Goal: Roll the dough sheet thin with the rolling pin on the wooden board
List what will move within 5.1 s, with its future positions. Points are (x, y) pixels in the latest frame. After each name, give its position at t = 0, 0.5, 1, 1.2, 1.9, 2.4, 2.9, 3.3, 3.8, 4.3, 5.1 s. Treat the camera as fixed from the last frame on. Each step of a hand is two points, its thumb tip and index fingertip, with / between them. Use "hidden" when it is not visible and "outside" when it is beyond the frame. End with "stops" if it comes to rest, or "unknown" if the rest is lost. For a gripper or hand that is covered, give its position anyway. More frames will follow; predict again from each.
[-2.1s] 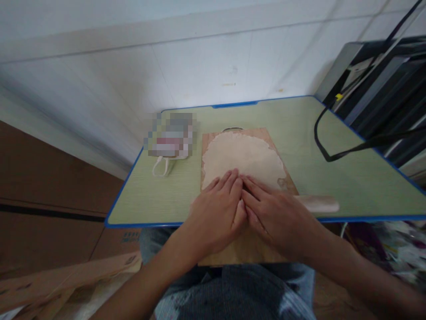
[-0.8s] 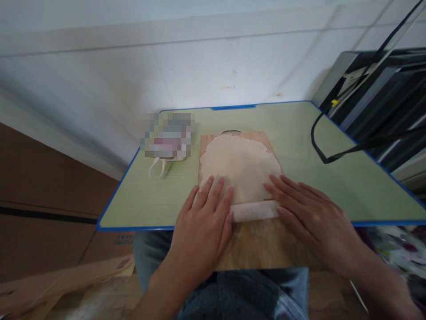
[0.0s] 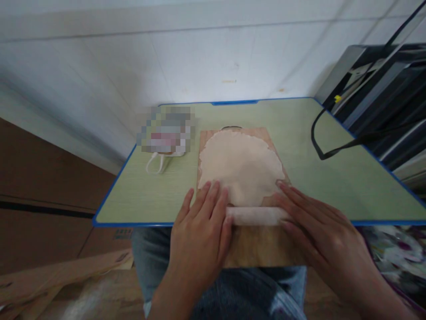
wooden rolling pin: (255, 216) (254, 190) (256, 214) (252, 194) (257, 209) (254, 182) (253, 202) (247, 186) (252, 202) (248, 200) (247, 196)
left hand: (228, 213)/(229, 191) (230, 178)/(227, 168) (238, 216)/(231, 190) (235, 190)/(227, 172) (246, 220)/(236, 187) (239, 179)/(231, 162) (245, 214)/(230, 181) (235, 189)/(225, 167) (241, 215)/(229, 185) (238, 210)/(230, 183) (231, 199)/(224, 176)
right hand: (285, 221)/(272, 197) (269, 172)/(261, 159) (283, 212)/(271, 190) (267, 176)/(257, 162) (281, 202)/(270, 181) (259, 158)/(253, 147) (270, 185)/(262, 162) (255, 160)/(250, 145) (272, 182)/(262, 164) (268, 181)/(258, 168) (271, 182)/(260, 169)

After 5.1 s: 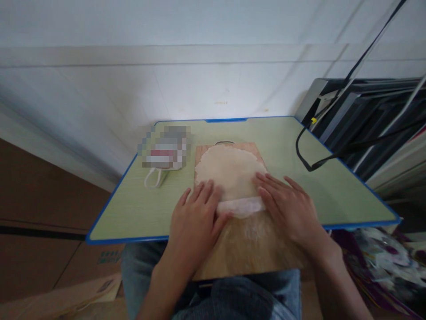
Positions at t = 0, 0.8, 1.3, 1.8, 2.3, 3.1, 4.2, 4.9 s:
wooden rolling pin: (241, 206) (243, 205) (243, 201) (245, 219) (241, 198) (242, 201) (246, 214) (242, 195)
left hand: (226, 209)/(220, 188) (230, 207)/(222, 187) (229, 203)/(221, 182) (232, 230)/(226, 202) (229, 200)/(220, 183) (232, 205)/(222, 183) (235, 225)/(227, 198) (226, 188)/(220, 175)
right hand: (262, 192)/(252, 180) (262, 191)/(252, 178) (259, 185)/(249, 171) (271, 213)/(259, 194) (257, 180)/(248, 172) (262, 189)/(251, 178) (272, 211)/(262, 193) (259, 179)/(252, 170)

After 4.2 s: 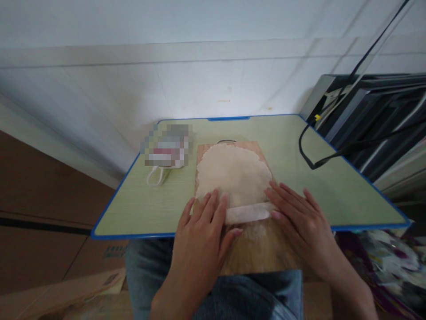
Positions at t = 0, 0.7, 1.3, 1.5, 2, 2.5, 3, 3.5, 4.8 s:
wooden rolling pin: (246, 213) (243, 194) (245, 204) (245, 195) (246, 211) (244, 196) (245, 207) (245, 203) (243, 200)
left hand: (235, 223)/(228, 197) (227, 187)/(221, 174) (231, 209)/(225, 187) (230, 193)/(224, 179) (234, 218)/(227, 193) (228, 194)/(222, 179) (232, 210)/(225, 187) (229, 205)/(222, 183) (228, 198)/(220, 181)
right hand: (273, 210)/(263, 192) (261, 178)/(253, 169) (271, 195)/(261, 183) (264, 182)/(256, 174) (275, 207)/(264, 191) (265, 182)/(255, 173) (272, 201)/(261, 187) (269, 195)/(260, 182) (266, 189)/(256, 178)

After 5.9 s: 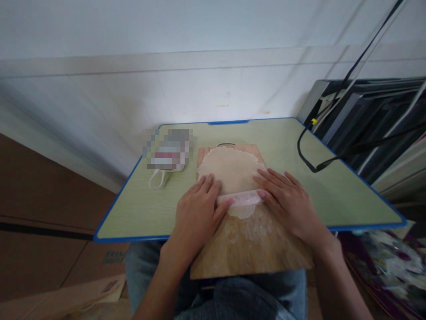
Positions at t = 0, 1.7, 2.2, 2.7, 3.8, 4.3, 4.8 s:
wooden rolling pin: (243, 198) (242, 217) (244, 217) (244, 218) (245, 221) (244, 227) (244, 230)
left hand: (228, 199)/(221, 184) (209, 187)/(214, 177) (205, 140)/(205, 147) (210, 151)/(206, 153) (220, 163)/(221, 160) unknown
right hand: (261, 191)/(253, 179) (264, 215)/(260, 204) (265, 214)/(259, 205) (265, 213)/(260, 206) (265, 221)/(254, 212) (267, 226)/(254, 219) (267, 228)/(254, 221)

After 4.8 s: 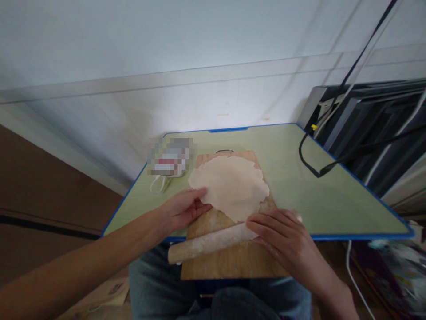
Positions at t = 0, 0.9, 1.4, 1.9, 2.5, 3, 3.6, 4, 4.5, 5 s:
wooden rolling pin: (234, 235) (236, 227) (233, 202) (238, 186) (236, 207) (235, 194) (240, 181) (242, 185) (238, 191) (237, 197)
left hand: (207, 191)/(213, 192) (208, 237)/(212, 231) (220, 193)/(221, 178) (220, 163)/(221, 166) (218, 200)/(222, 185) (222, 175)/(219, 168) (224, 154)/(220, 160) (227, 161)/(225, 154) (227, 170)/(226, 157) (225, 180)/(227, 169)
right hand: (257, 234)/(245, 227) (256, 231)/(248, 220) (243, 203)/(238, 184) (241, 173)/(236, 168) (244, 209)/(241, 188) (241, 188)/(237, 176) (242, 164)/(238, 160) (244, 170)/(237, 165) (239, 180)/(233, 168) unknown

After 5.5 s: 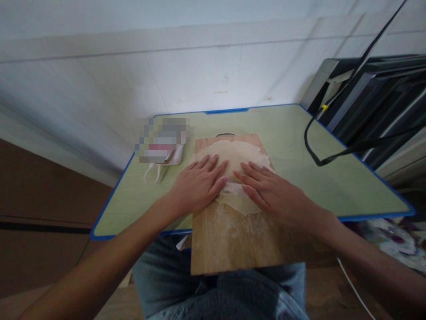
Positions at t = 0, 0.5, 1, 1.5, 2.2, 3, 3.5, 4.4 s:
wooden rolling pin: (241, 189) (244, 208) (245, 193) (246, 208) (245, 196) (245, 196) (245, 206) (244, 204)
left hand: (226, 179)/(227, 163) (223, 206)/(223, 184) (220, 187)/(220, 174) (225, 208)/(218, 188) (223, 193)/(216, 175) (224, 188)/(217, 172) (221, 209)/(218, 186) (220, 199)/(215, 182)
right hand: (244, 190)/(233, 175) (254, 220)/(238, 197) (262, 180)/(253, 165) (276, 202)/(267, 183) (268, 178)/(257, 165) (268, 181)/(259, 166) (269, 195)/(259, 178) (269, 192)/(258, 176)

